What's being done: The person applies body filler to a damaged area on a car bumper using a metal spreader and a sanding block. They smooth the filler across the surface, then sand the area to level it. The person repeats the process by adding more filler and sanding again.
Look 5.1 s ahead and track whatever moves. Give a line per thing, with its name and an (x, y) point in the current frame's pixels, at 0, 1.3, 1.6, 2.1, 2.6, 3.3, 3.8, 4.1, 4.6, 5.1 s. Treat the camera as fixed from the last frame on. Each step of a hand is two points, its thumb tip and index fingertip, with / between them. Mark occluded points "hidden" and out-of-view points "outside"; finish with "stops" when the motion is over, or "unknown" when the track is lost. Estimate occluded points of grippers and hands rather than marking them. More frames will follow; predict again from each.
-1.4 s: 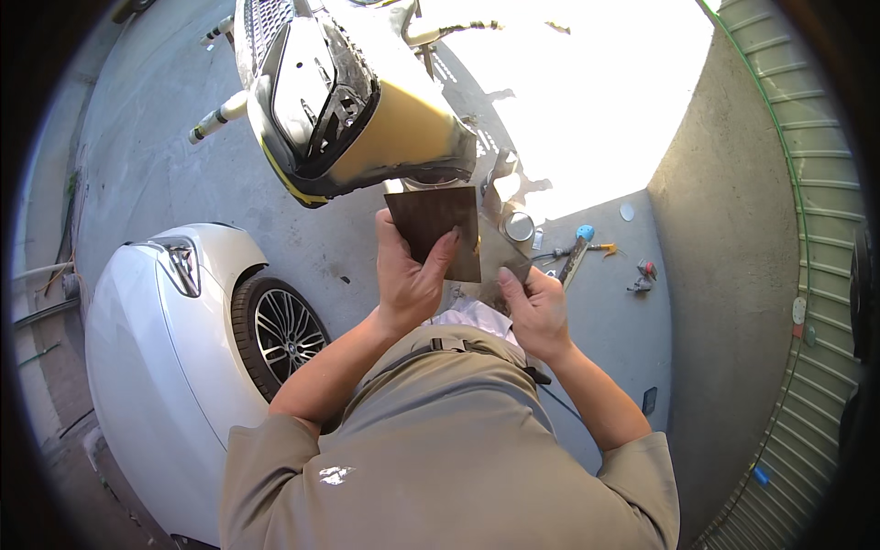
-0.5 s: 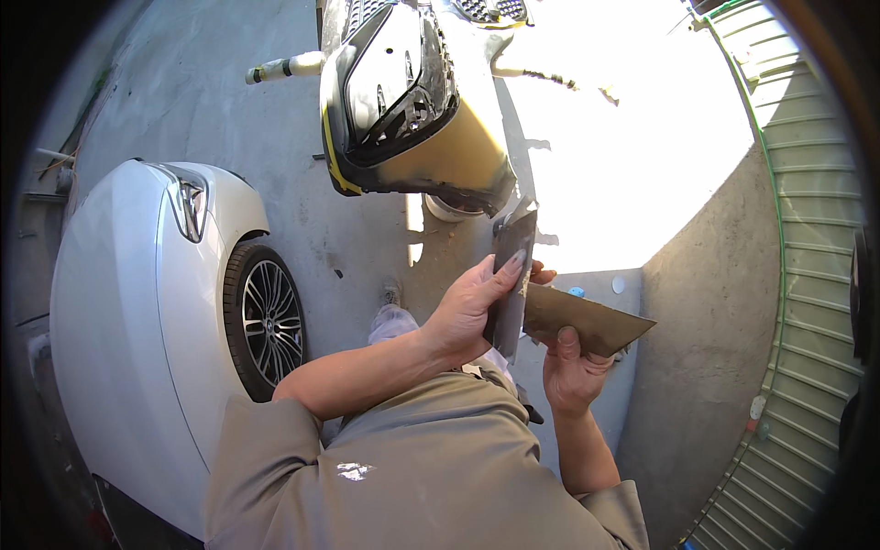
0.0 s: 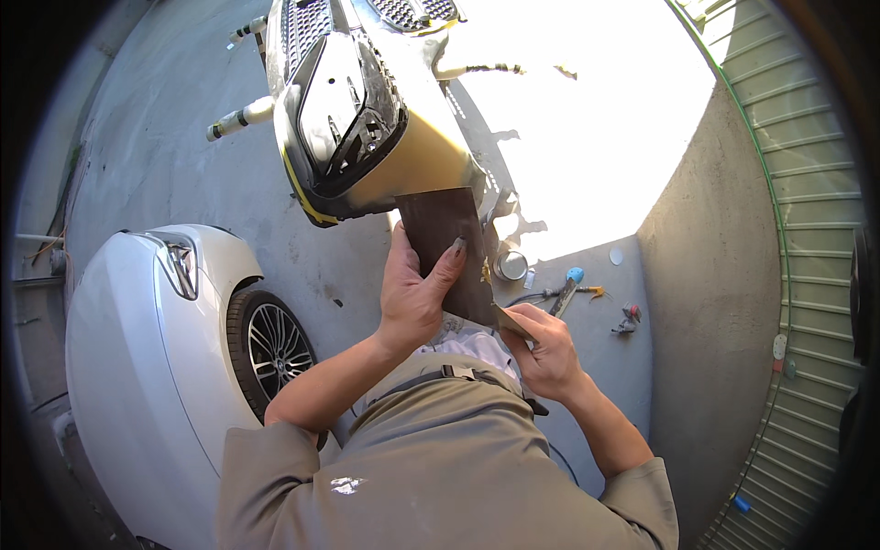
rectangular steel filler spreader: (451, 250) (552, 307) (487, 251) (508, 289) (495, 270) (440, 254) (442, 286) (435, 290) (431, 280) (421, 284)
tapered metal putty scraper: (513, 323) (600, 294) (533, 340) (581, 287) (529, 305) (511, 315) (496, 315) (484, 315) (475, 313) (504, 258)
left hand: (453, 247)/(447, 215) (566, 296)/(554, 265) (492, 240)/(487, 210) (511, 285)/(514, 252) (501, 245)/(498, 201) (439, 233)/(443, 225) (442, 268)/(446, 246) (434, 275)/(438, 249) (431, 253)/(436, 232) (419, 252)/(432, 228)
right hand: (507, 336)/(493, 310) (634, 269)/(584, 233) (536, 322)/(525, 315) (589, 266)/(597, 281) (515, 298)/(546, 302) (518, 323)/(526, 309) (505, 341)/(496, 322) (491, 340)/(477, 316) (470, 301)/(491, 312) (476, 253)/(525, 270)

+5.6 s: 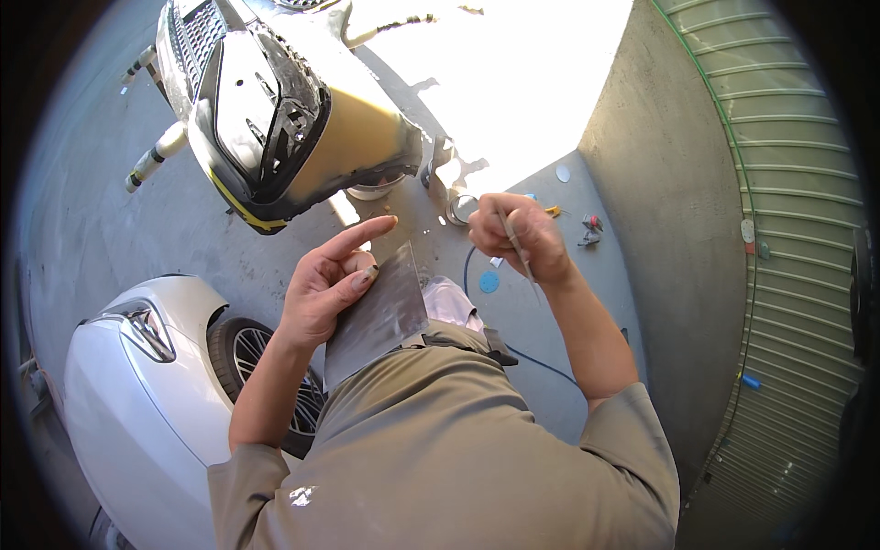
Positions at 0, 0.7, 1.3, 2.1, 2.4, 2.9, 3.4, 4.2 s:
rectangular steel filler spreader: (377, 316) (378, 312) (364, 259) (370, 249) (326, 209) (329, 95) (407, 56) (467, 38)
tapered metal putty scraper: (517, 250) (392, 251) (448, 241) (433, 261) (449, 262) (428, 167) (450, 148) (459, 145)
left hand: (374, 271)/(387, 220) (367, 250)/(402, 243) (352, 241)/(347, 214) (363, 240)/(354, 206) (313, 198)/(282, 160) (276, 120)/(360, 76) (346, 58)/(429, 56) (403, 30)/(477, 34)
right hand: (524, 217)/(506, 241) (394, 249)/(411, 220) (459, 267)/(433, 254) (409, 246)/(446, 241) (435, 262)/(466, 242) (433, 164)/(431, 139) (455, 156)/(460, 127) (465, 154)/(476, 132)

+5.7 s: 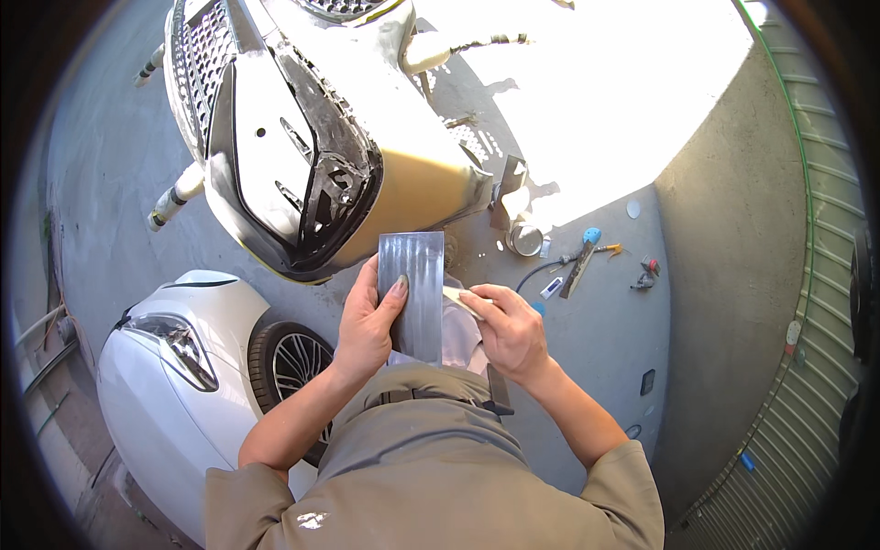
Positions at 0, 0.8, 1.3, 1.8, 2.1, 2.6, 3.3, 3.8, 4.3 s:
tapered metal putty scraper: (463, 300) (377, 114) (376, 115) (380, 122) (388, 131) (365, 157) (395, 152) (388, 137) (397, 144)
left hand: (403, 282)/(405, 250) (402, 283)/(408, 268) (403, 277)/(411, 263) unknown
right hand: (483, 310)/(476, 291) (382, 120)/(377, 107) (383, 119)/(380, 111) (388, 125)/(382, 110) (397, 132)/(390, 119) (387, 158)/(377, 141) (404, 160)/(400, 141) (395, 137)/(392, 122) (407, 154)/(403, 137)

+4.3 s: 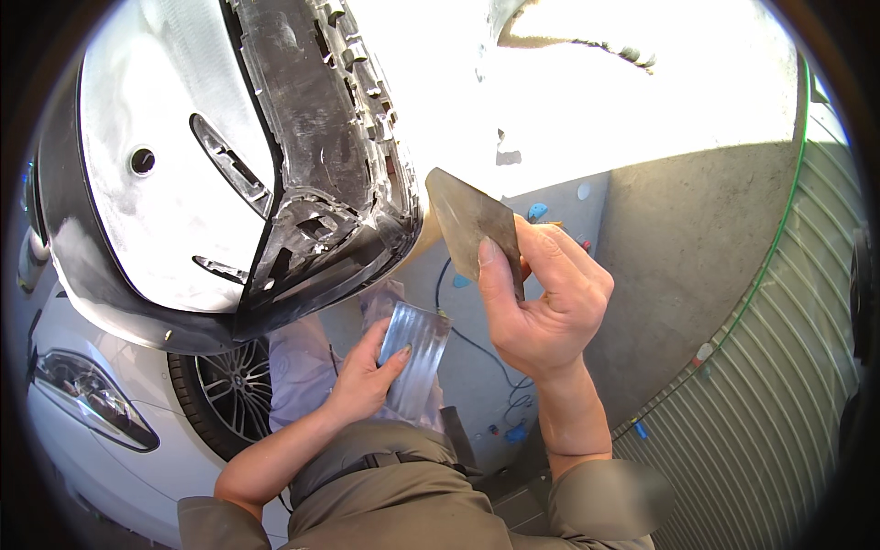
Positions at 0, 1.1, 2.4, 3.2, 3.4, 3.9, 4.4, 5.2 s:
rectangular steel filler spreader: (413, 359) (395, 338) (416, 356) (420, 357) stops
tapered metal putty scraper: (470, 224) (422, 210) (475, 266) (494, 25) (493, 32) (501, 79) (495, 135) (512, 73)
right hand: (487, 251)/(491, 221) (436, 251)/(436, 198) (508, 280)/(504, 257) (504, 38)/outside (492, 45)/outside (494, 109)/(503, 58) (488, 166)/(504, 147) (524, 130)/(541, 109)

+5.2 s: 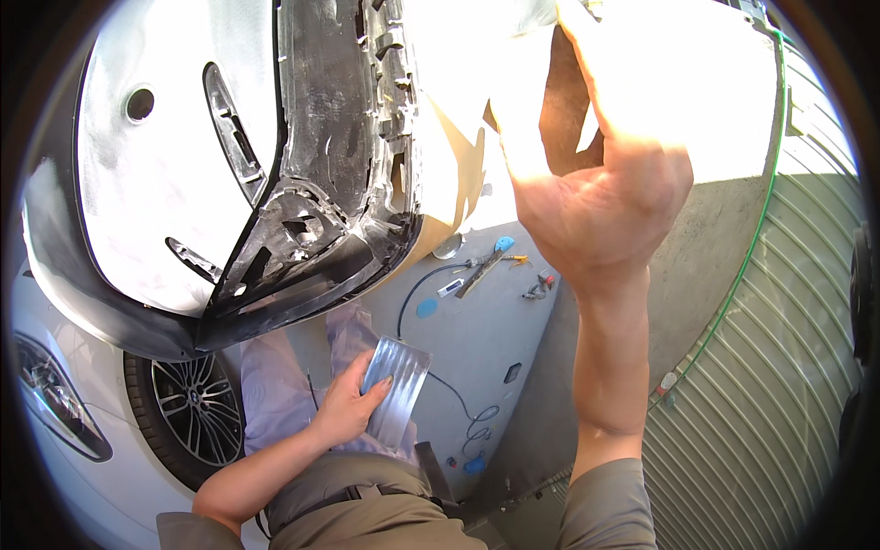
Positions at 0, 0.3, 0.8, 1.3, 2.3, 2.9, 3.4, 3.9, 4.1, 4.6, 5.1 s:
rectangular steel filler spreader: (395, 389) (392, 389) (395, 389) (395, 394) (390, 397) (445, 369) (455, 376) (476, 379) (467, 387) (456, 374) (455, 383)
tapered metal putty scraper: (533, 89) (527, 37) (515, 100) (500, 206) (460, 279) (449, 411) (448, 406) (465, 406) (457, 414) (442, 405) (440, 412)
left hand: (387, 382)/(387, 355) (386, 381)/(387, 354) (387, 382)/(387, 354) (388, 387)/(389, 360) (383, 389)/(386, 365) (423, 392)/(432, 362) (391, 334)/(401, 264) (354, 321)/(372, 252) (368, 341)/(395, 290) outside (384, 116)/(435, 30)
right hand: (535, 146)/(559, 126) (501, 16)/outside (506, 128)/(527, 89) (489, 212)/(500, 188) (466, 290)/(482, 233) (469, 402)/(458, 380) (458, 405)/(452, 390) (471, 409)/(469, 396) (464, 413)/(459, 402) (450, 406)/(446, 394) (447, 411)/(442, 402)

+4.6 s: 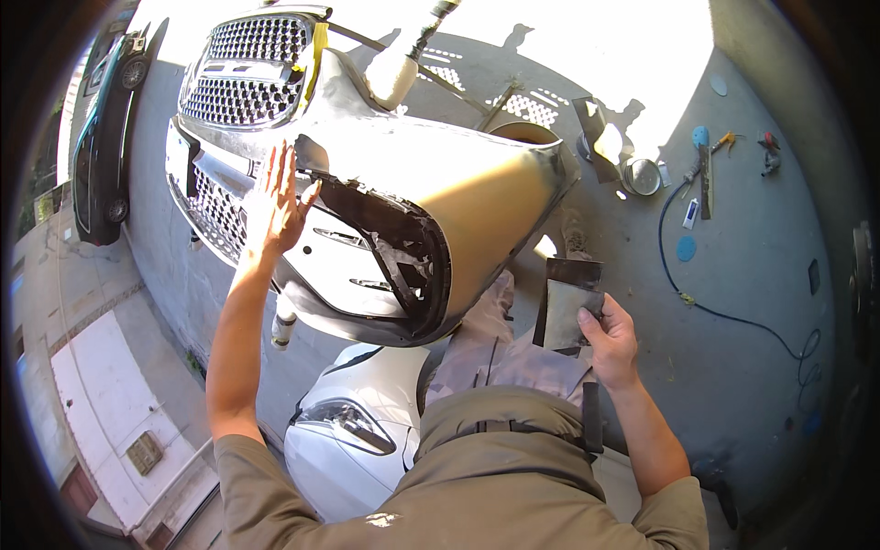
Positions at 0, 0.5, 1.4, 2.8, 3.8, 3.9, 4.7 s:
rectangular steel filler spreader: (571, 279) (587, 290) (605, 290) (564, 332) (550, 321) (553, 319) (579, 295)
tapered metal putty scraper: (571, 313) (584, 324) (600, 321) (555, 358) (543, 348) (546, 347) (573, 324)
left hand: (324, 184)/(298, 143) (394, 180)/(370, 134) (505, 234)/(517, 188) (484, 239)/(494, 187) (462, 230)/(455, 171) (454, 217)/(439, 160) (475, 218)/(447, 162)
right hand: (580, 312)/(572, 302) (591, 320)/(585, 313) (610, 320)/(605, 313) (563, 359)/(559, 353) (552, 348)/(548, 345) (556, 346)/(552, 344) (581, 320)/(577, 319)

